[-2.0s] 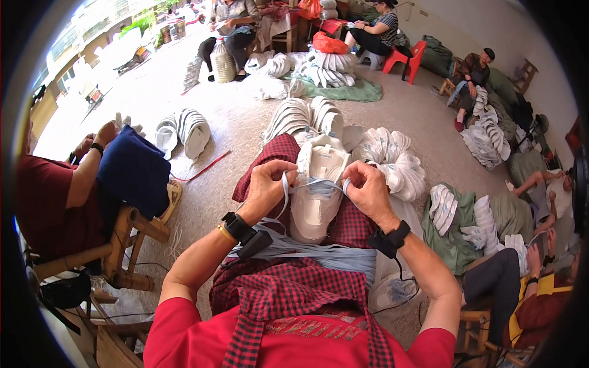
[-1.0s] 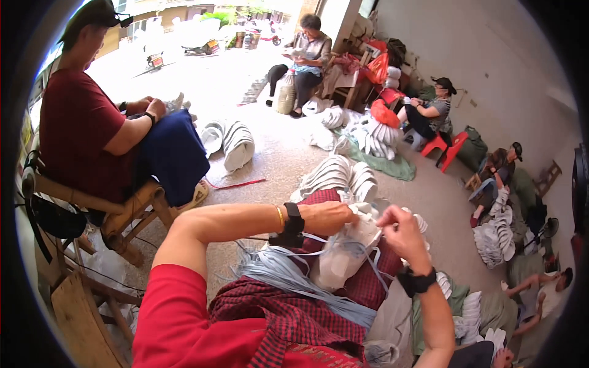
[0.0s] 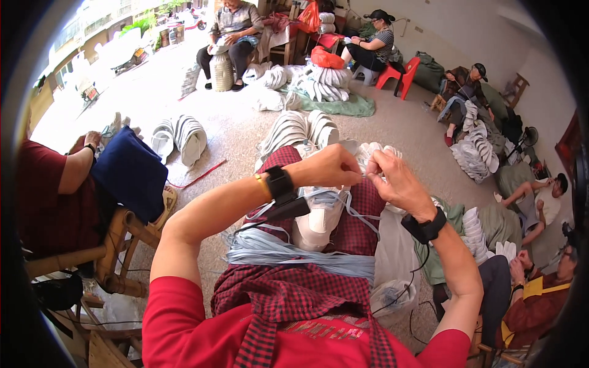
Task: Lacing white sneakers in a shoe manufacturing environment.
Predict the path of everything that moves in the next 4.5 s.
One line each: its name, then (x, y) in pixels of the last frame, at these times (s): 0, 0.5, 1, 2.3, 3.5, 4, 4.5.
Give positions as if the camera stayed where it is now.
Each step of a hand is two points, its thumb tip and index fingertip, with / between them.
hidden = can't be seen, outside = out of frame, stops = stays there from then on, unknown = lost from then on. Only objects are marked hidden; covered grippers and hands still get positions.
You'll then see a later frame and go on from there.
light blue shoelace: (327, 198) (326, 196) (327, 197) (339, 189) (332, 195) (317, 193) (330, 194)
left hand: (352, 176)/(354, 174) (312, 177)/(315, 176) (320, 181)/(321, 179) (317, 175)/(318, 172) (315, 182)/(320, 173) (259, 144)/(261, 145) (334, 179)/(334, 173)
right hand: (373, 174)/(374, 168) (330, 171)/(331, 157) (333, 172)/(330, 158) (420, 177)/(417, 174) (350, 190)/(348, 176) (302, 157)/(299, 156) (359, 178)/(356, 180)

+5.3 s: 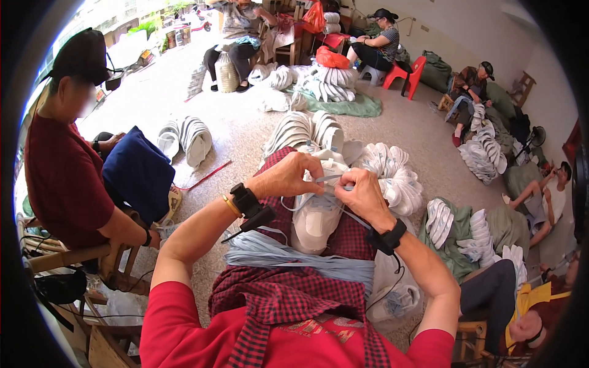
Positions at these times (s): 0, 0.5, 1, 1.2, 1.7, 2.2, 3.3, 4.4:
left hand: (322, 192)/(318, 185) (314, 176)/(324, 172) (324, 184)/(323, 179) (319, 186)/(318, 181) (187, 143)/(180, 137) (232, 151)/(228, 146) (274, 165)/(268, 165) (170, 132)/(177, 123)
right hand: (339, 188)/(342, 185) (337, 182)/(338, 174) (339, 181)/(343, 178) (338, 179)/(342, 179) (389, 163)/(382, 170) (382, 194)/(380, 189) (352, 191)/(342, 178) (446, 189)/(441, 184)

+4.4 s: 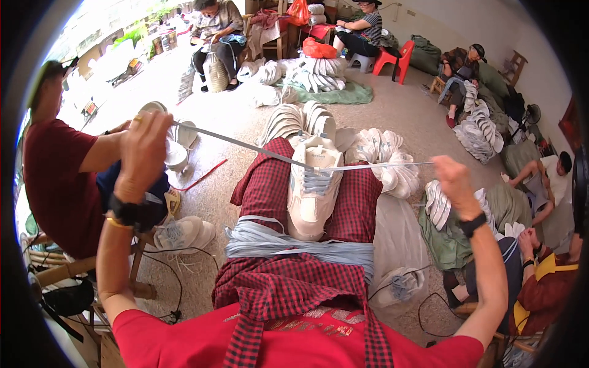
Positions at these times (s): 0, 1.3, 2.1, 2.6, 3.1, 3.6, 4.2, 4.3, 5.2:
light blue shoelace: (317, 175) (318, 181) (319, 180) (320, 183) (314, 187) (320, 179) (318, 176) stops
left hand: (163, 132)/(169, 123) (295, 168)/(297, 164) (299, 168)/(310, 154) (300, 164)/(305, 162) (307, 165)/(302, 161) (327, 133)/(328, 136) (340, 125)/(341, 141) (316, 116)/(322, 126) (290, 164)/(291, 159)
right hand: (440, 167)/(435, 162) (344, 176)/(344, 172) (348, 172)/(339, 165) (348, 176)/(344, 168) (343, 172)/(342, 172) (343, 118)/(339, 125) (323, 141)/(317, 146) (332, 139)/(327, 146) (333, 172)/(332, 168)

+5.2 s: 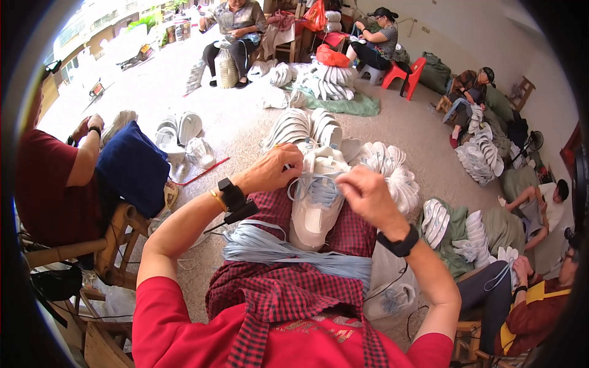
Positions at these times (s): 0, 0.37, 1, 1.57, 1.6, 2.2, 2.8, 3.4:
left hand: (298, 172)/(300, 167) (303, 173)/(301, 167) (302, 145)/(304, 145) (307, 186)/(301, 181) (305, 184)/(301, 181) (301, 175)/(301, 172) (307, 163)/(313, 161) (305, 177)/(310, 167)
right hand: (343, 185)/(342, 181) (336, 173)/(335, 169) (346, 166)/(339, 159) (369, 172)/(360, 165) (370, 170)/(362, 163) (375, 162)/(374, 161) (361, 181)/(351, 165) (357, 182)/(349, 172)

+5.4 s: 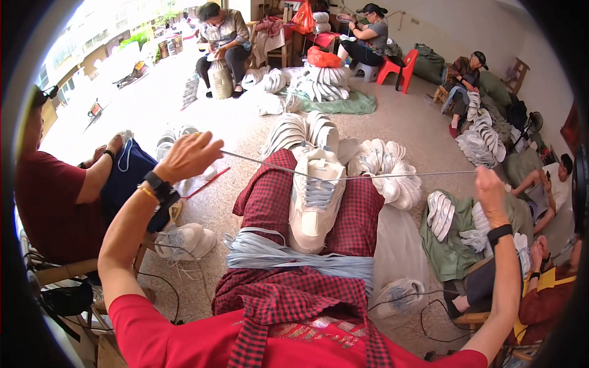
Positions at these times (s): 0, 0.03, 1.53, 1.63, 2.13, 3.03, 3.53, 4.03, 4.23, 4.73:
left hand: (218, 157)/(219, 149) (212, 156)/(212, 148) (288, 173)/(294, 169) (289, 175)/(295, 170) (296, 176)/(300, 170) (297, 174)/(298, 171) (343, 131)/(336, 138) (364, 82)/(362, 95) (353, 75)/(353, 88) (245, 119)/(251, 122)
right hand: (471, 179)/(470, 168) (479, 179)/(478, 168) (342, 182)/(340, 173) (343, 180)/(340, 173) (347, 182)/(340, 172) (346, 179)/(334, 182) (347, 101)/(342, 107) (364, 69)/(360, 68) (343, 138)/(336, 121) (357, 170)/(354, 168)

